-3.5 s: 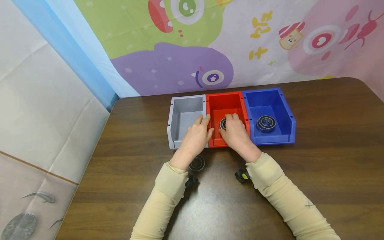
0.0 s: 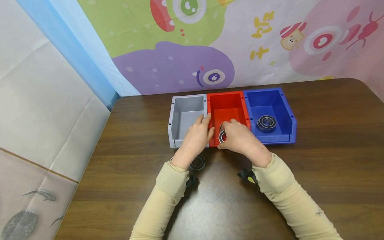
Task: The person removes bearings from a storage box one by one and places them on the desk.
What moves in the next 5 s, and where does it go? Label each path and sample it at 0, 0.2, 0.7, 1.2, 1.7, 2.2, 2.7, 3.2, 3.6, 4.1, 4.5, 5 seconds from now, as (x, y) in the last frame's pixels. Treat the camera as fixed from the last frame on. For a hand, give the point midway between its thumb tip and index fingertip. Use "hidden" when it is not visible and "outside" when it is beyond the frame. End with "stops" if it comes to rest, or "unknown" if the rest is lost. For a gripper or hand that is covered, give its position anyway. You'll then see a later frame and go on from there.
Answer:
black and silver ball bearing: (226, 137) (227, 137) (227, 142) (226, 149) (225, 155) (223, 161) (221, 164) stops
right hand: (218, 138) (218, 138) (217, 141) (216, 147) (215, 154) (215, 163) (212, 163) (210, 161) (211, 164) stops

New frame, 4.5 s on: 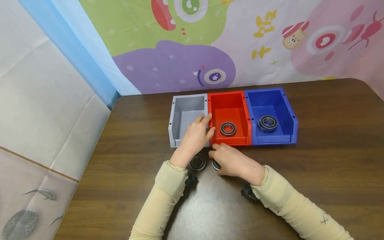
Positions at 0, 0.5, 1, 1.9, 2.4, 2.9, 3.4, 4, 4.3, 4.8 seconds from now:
right hand: (212, 163) (212, 164) (212, 164) (211, 164) (210, 156) (215, 141) (218, 133) (217, 133) (216, 135) (215, 137)

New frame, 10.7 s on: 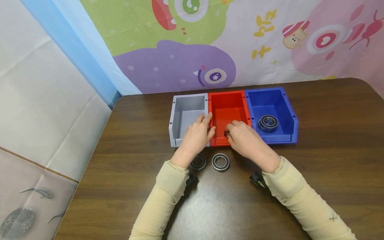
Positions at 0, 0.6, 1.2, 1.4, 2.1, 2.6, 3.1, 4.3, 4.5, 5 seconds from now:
black and silver ball bearing: (232, 134) (232, 135) (232, 135) (232, 136) (233, 139) (233, 141) (235, 145) (241, 161) stops
right hand: (225, 133) (224, 134) (224, 135) (223, 135) (224, 138) (223, 139) (224, 143) (230, 160) stops

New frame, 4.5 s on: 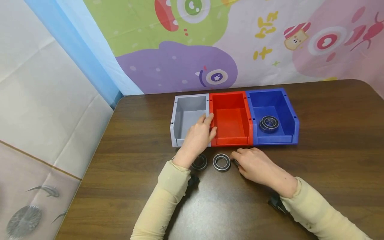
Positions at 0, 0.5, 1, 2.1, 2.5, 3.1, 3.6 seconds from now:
left hand: (211, 120) (211, 120) (211, 120) (242, 119) (247, 121) (250, 123) unknown
right hand: (232, 160) (231, 161) (231, 161) (263, 119) (259, 121) stops

